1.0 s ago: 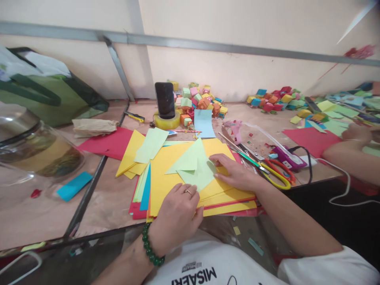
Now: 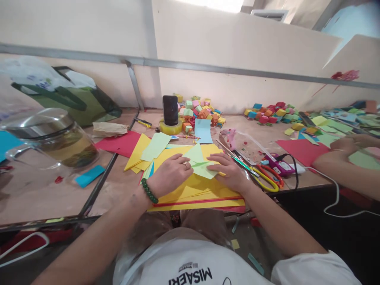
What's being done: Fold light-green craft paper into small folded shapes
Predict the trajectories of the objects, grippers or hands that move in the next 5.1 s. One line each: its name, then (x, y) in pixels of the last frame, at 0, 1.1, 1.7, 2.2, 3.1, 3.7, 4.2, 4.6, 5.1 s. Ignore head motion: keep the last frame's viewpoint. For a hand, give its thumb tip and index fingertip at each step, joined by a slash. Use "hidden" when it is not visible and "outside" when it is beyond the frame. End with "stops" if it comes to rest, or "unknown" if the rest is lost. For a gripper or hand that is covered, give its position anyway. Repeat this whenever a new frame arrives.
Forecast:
light-green folded paper: (202, 167) (193, 171) stops
left hand: (188, 169)/(187, 174) (190, 192)/(195, 188) (191, 191)/(197, 187) (191, 192)/(196, 188) (193, 191)/(197, 191) (203, 195)/(200, 184) (206, 198)/(199, 189) (202, 200)/(197, 193) (197, 201)/(197, 191)
right hand: (214, 173)/(206, 171) (198, 173)/(203, 174) (198, 173)/(202, 175) (200, 175)/(199, 166) (209, 172)/(200, 160) (211, 172)/(203, 155) (209, 172)/(203, 154) (205, 176)/(203, 154) (208, 174)/(204, 153)

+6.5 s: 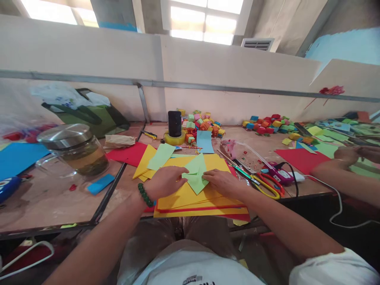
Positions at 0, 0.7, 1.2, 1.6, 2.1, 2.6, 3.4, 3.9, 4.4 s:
light-green folded paper: (197, 179) (188, 147) (193, 149) (189, 150) stops
left hand: (184, 179)/(188, 173) (184, 153)/(186, 150) (188, 154)/(184, 156) (185, 151)/(179, 149) (185, 149)/(186, 151) (183, 148)/(184, 151) (185, 150)/(187, 152) (185, 149)/(181, 155) (184, 151)/(176, 146)
right hand: (212, 181)/(202, 180) (197, 151)/(196, 137) (194, 156)/(193, 157) (192, 152)/(191, 154) (194, 150)/(200, 148) (193, 151)/(198, 148) (193, 152)/(193, 152) (194, 149)/(197, 154) (191, 153)/(199, 151)

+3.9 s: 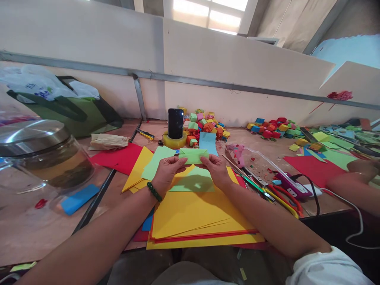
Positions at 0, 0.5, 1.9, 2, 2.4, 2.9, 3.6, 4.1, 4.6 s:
light-green folded paper: (193, 156) (191, 156) (192, 155) (192, 155) (191, 157) (193, 157) (191, 158) (191, 161) (193, 164)
left hand: (191, 158)/(184, 164) (188, 160)/(178, 152) (191, 160)/(179, 155) (191, 159)/(182, 154) (191, 160)/(188, 162) (191, 160)/(188, 166) (191, 161)/(186, 163) (191, 162)/(188, 163) (192, 165)/(190, 164)
right hand: (200, 158)/(202, 163) (196, 162)/(204, 158) (198, 160)/(205, 157) (198, 160)/(203, 154) (196, 161)/(196, 162) (197, 161)/(195, 158) (196, 164)/(194, 157) (196, 165)/(193, 159) (197, 167)/(194, 163)

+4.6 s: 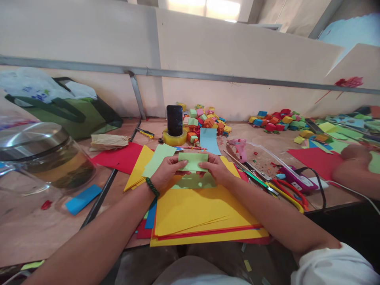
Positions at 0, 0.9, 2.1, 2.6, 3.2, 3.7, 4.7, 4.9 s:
light-green folded paper: (193, 162) (192, 163) (187, 165) (187, 167) (188, 170) (191, 168) (195, 168) (197, 163)
left hand: (192, 162)/(191, 162) (188, 163)/(190, 161) (182, 167)/(185, 160) (182, 170)/(184, 166) (185, 172)/(182, 166) (186, 174)/(183, 166) (194, 173)/(194, 161) (196, 168)/(193, 170)
right hand: (198, 164)/(195, 160) (198, 163)/(192, 159) (204, 172)/(196, 173) (205, 173)/(196, 176) (207, 175)/(195, 178) (195, 168)/(194, 166) (192, 176)/(196, 178) (194, 170)/(197, 172)

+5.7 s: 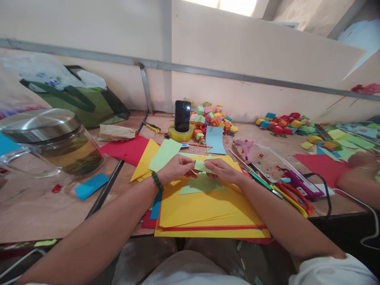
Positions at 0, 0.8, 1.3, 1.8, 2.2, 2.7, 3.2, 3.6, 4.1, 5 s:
light-green folded paper: (201, 165) (200, 171) (202, 174) (201, 174) (202, 173) (200, 174) (200, 174) (200, 174) (201, 175) (205, 159)
left hand: (202, 166)/(198, 172) (200, 172)/(197, 176) (196, 173)/(195, 179) (206, 174)/(198, 180) (205, 176)/(198, 180) (203, 174)/(197, 178) (205, 174)/(199, 179) (204, 174)/(199, 180) (204, 179)/(197, 177) (201, 166)/(195, 166)
right hand: (204, 163)/(205, 174) (201, 170)/(204, 180) (200, 174)/(205, 183) (199, 178)/(206, 183) (199, 180)/(205, 183) (199, 179)/(204, 183) (198, 179)/(206, 184) (198, 179)/(205, 185) (203, 172)/(205, 180) (212, 155)/(209, 156)

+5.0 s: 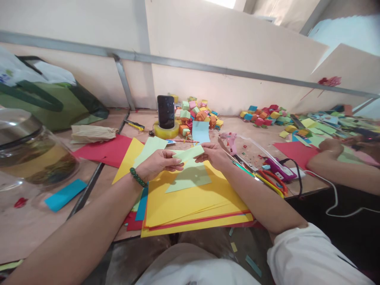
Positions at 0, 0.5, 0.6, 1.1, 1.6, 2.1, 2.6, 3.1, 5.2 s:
light-green folded paper: (189, 155) (188, 158) (188, 159) (184, 166) (178, 171) (183, 169) (184, 170) (183, 173) (189, 172)
left hand: (185, 162)/(180, 163) (185, 167)/(180, 167) (185, 167)/(178, 167) (189, 170)/(184, 176) (193, 169)/(187, 173) (194, 168)/(188, 175) (196, 169)/(192, 175) (193, 161)/(194, 169) (194, 196)/(190, 183)
right hand: (197, 150)/(194, 152) (196, 150)/(195, 155) (196, 149)/(193, 153) (191, 158)/(189, 152) (188, 161)/(187, 153) (183, 163)/(188, 162) (186, 159)/(191, 164) (186, 157)/(191, 161) (187, 168)/(191, 165)

